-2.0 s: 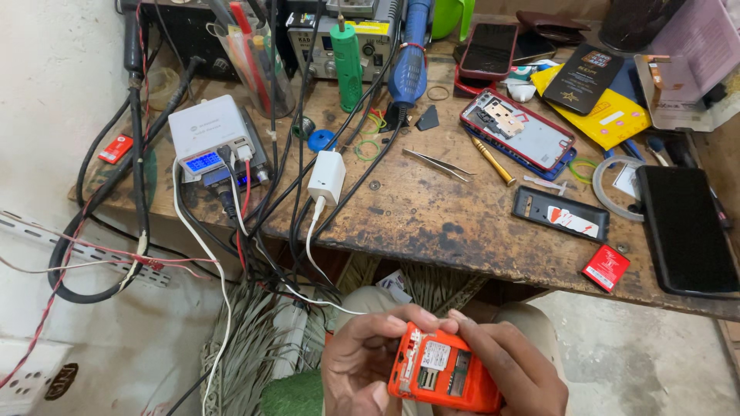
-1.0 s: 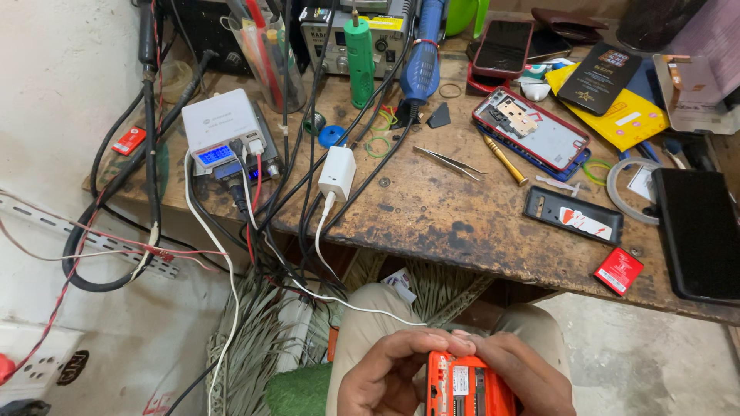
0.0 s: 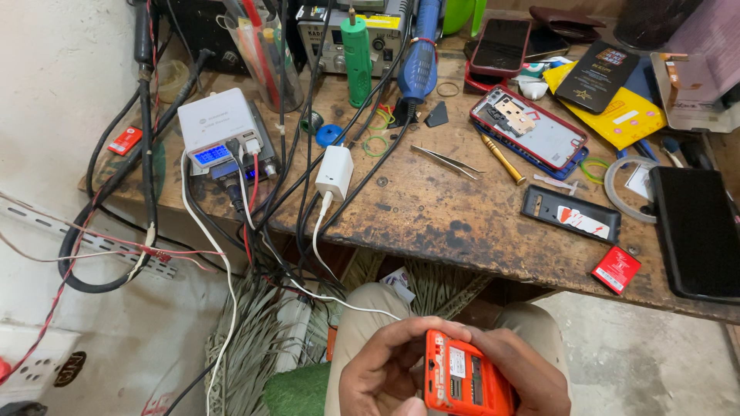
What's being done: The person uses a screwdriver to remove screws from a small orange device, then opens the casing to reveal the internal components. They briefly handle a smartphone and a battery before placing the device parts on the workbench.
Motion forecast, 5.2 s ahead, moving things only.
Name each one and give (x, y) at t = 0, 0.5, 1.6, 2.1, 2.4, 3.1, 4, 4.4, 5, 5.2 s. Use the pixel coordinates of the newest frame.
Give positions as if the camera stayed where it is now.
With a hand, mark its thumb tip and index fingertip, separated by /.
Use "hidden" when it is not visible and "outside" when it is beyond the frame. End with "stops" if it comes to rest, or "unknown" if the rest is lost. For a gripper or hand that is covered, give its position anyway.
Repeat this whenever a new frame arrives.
orange keypad phone body: (466, 376) (447, 361) (427, 381) (462, 413) (470, 414) outside outside (459, 406) (401, 386) (419, 374)
black phone front cover with keypad: hidden hidden (432, 377) hidden hidden hidden hidden hidden (416, 371) (426, 367)
left hand: (418, 393)/(430, 322) (429, 365)/(418, 304) (440, 398)/(412, 321) (465, 402)/(459, 381) outside/(463, 404) (487, 406)/(478, 405) (491, 415)/(482, 401) (474, 414)/(465, 368) (390, 373)/(390, 321) (410, 356)/(392, 309)
right hand: (457, 378)/(464, 323) (441, 386)/(479, 312) (445, 383)/(445, 366) (556, 381)/(541, 390) outside/(557, 398) outside outside/(497, 397) outside/(513, 375) (449, 394)/(445, 355) outside/(453, 372)

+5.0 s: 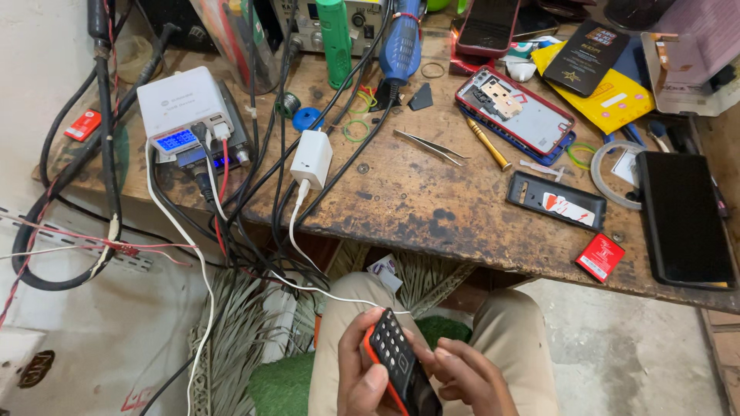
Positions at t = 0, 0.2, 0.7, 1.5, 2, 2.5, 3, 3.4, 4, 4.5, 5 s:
orange keypad phone body: (385, 376) (403, 364) (426, 194) (394, 177) (389, 183) (384, 194) (385, 201) (379, 208) (381, 219) (378, 233) (376, 234)
black phone front cover with keypad: (400, 361) (410, 357) (433, 172) (402, 165) (397, 175) (398, 192) (389, 192) (382, 198) (384, 209) (379, 224) (377, 224)
smartphone in gold-edged case: (536, 21) (536, 21) (536, 21) (536, 21) (536, 21) (536, 21) (536, 21) (536, 21) (488, 42) (470, 34) outside
smartphone in maroon case: (489, 23) (489, 23) (489, 23) (489, 23) (489, 23) (489, 23) (489, 23) (490, 18) outside outside outside
left hand: (374, 364)/(375, 310) (394, 347)/(376, 299) (448, 214)/(440, 170) (418, 189)/(410, 172) (405, 196)/(404, 178) (391, 200)/(398, 177) (376, 199)/(360, 167) (367, 205)/(349, 173) (369, 217)/(354, 188) (363, 236)/(350, 205) (360, 235)/(349, 205)
right hand: (434, 380)/(430, 342) (433, 404)/(438, 360) (460, 223)/(455, 198) (412, 206)/(417, 181) (399, 220)/(408, 186) (407, 231)/(413, 200) (474, 88)/(509, 58) (443, 59)/(507, 19) (526, 51)/(564, 8) (483, 87)/(462, 41) (516, 61)/(489, 2)

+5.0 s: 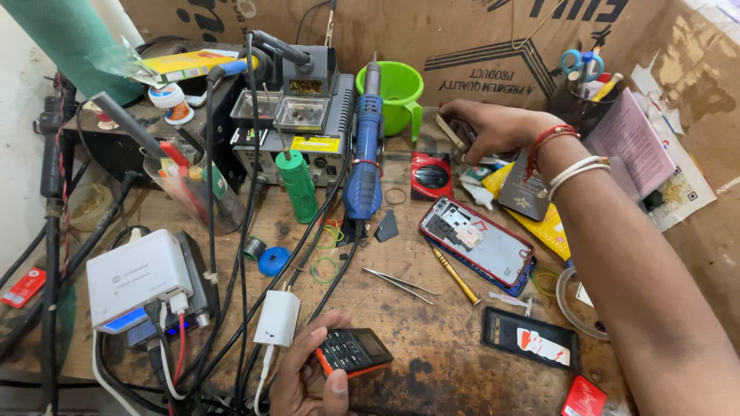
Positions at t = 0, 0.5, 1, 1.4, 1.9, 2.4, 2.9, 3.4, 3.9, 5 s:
orange keypad phone body: (353, 361) (351, 361) (349, 376) (349, 374) (350, 372) (350, 370) (351, 342) (350, 339) (350, 341) hidden
black phone front cover with keypad: (354, 349) (353, 351) (349, 366) (344, 379) (343, 383) (351, 359) (352, 330) (351, 327) (351, 329) hidden
smartphone in gold-edged case: (454, 131) (467, 103) (455, 93) (445, 85) (444, 84) (463, 77) hidden hidden hidden (490, 55)
left hand: (336, 365)/(323, 330) (335, 365)/(320, 330) (315, 379)/(314, 348) (305, 374)/(327, 360) (299, 379)/(321, 364) (332, 374)/(317, 340) (330, 340)/(316, 311) (331, 334)/(317, 306) (331, 334)/(317, 308) (323, 348)/(313, 324)
right hand: (472, 164)/(441, 114) (453, 94)/(495, 68) (467, 85)/(471, 57) (452, 75)/(454, 48) (453, 75)/(454, 47) (474, 73)/(484, 34) (536, 161)/(541, 71) (552, 230)/(547, 124) (528, 232)/(517, 132) (498, 53)/(507, 11)

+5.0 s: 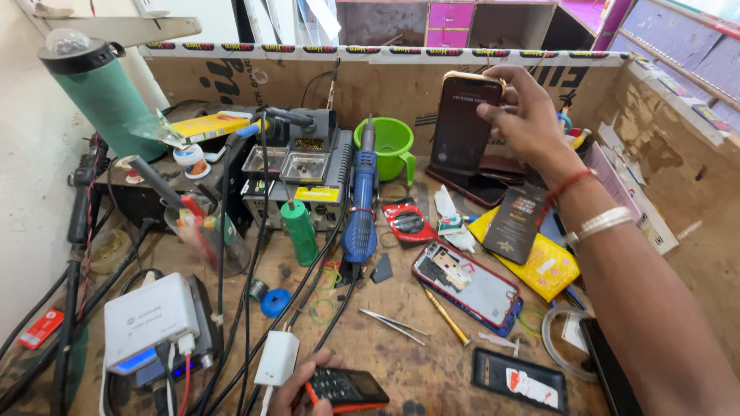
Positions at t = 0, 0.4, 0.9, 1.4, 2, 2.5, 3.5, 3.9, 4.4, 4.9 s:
orange keypad phone body: hidden hidden hidden hidden hidden hidden (379, 337) (377, 349) (378, 360) (382, 366)
black phone front cover with keypad: hidden hidden hidden hidden hidden hidden (386, 336) (386, 344) (385, 355) (413, 350)
smartphone in gold-edged case: (465, 124) (452, 132) (455, 132) (456, 127) (460, 124) (458, 131) stops
left hand: (321, 392)/(311, 366) (318, 389)/(336, 373) (313, 386)/(337, 373) (304, 378)/(332, 364) (308, 383)/(338, 370) (311, 379)/(335, 365) (408, 405)/(374, 338) (383, 385)/(339, 311) (387, 383)/(364, 310) (389, 380)/(373, 309)
right hand: (481, 112)/(486, 77) (470, 117)/(471, 91) (470, 118)/(488, 94) (433, 159)/(490, 123) (432, 163)/(493, 129) (473, 127)/(537, 108) (401, 376)/(399, 350) (387, 391)/(393, 343) (393, 400)/(388, 332) (435, 380)/(413, 321)

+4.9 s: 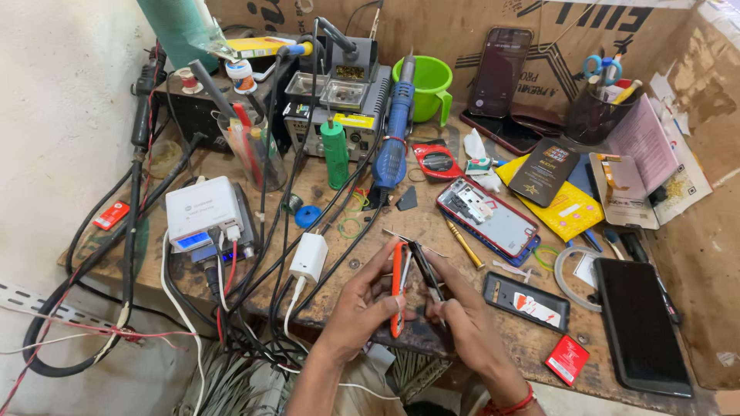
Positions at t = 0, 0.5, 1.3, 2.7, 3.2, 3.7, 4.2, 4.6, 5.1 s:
orange keypad phone body: (398, 289) (383, 277) (357, 271) (353, 274) (354, 267) (349, 269) (354, 277) stops
black phone front cover with keypad: (428, 281) (437, 270) (397, 283) (396, 286) (399, 279) (396, 283) (538, 258) (536, 290) (535, 294)
left hand: (403, 300)/(395, 241) (372, 278)/(368, 232) (390, 272)/(366, 254) (387, 276)/(359, 253) (390, 270)/(362, 246) (379, 268)/(357, 250) (333, 261)/(359, 254) (326, 265)/(368, 257) (316, 266)/(367, 258)
right hand: (445, 308)/(431, 256) (436, 300)/(442, 243) (426, 313)/(421, 272) (445, 287)/(432, 278) (424, 300)/(433, 270) (410, 317)/(428, 274) (538, 294)/(581, 265) (543, 327)/(577, 296) (481, 317)/(491, 297)

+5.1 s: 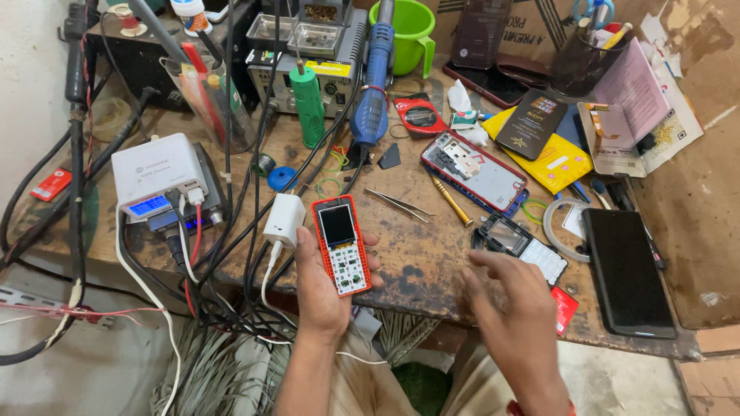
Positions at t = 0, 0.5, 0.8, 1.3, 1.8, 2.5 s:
orange keypad phone body: (341, 245) (339, 247) (357, 299) (391, 243) (383, 250) (381, 249)
metal tweezers: (400, 205) (410, 197) (471, 369) (454, 300) (450, 311) (455, 297)
left hand: (294, 233)/(349, 222) (286, 239)/(339, 215) (305, 289)/(362, 266) (377, 218)/(380, 208) (395, 283)/(369, 226) (385, 281)/(362, 228)
right hand: (468, 276)/(478, 256) (423, 226)/(427, 191) (502, 394)/(488, 355) (434, 289)/(433, 267) (423, 310)/(421, 289) (420, 296)/(420, 279)

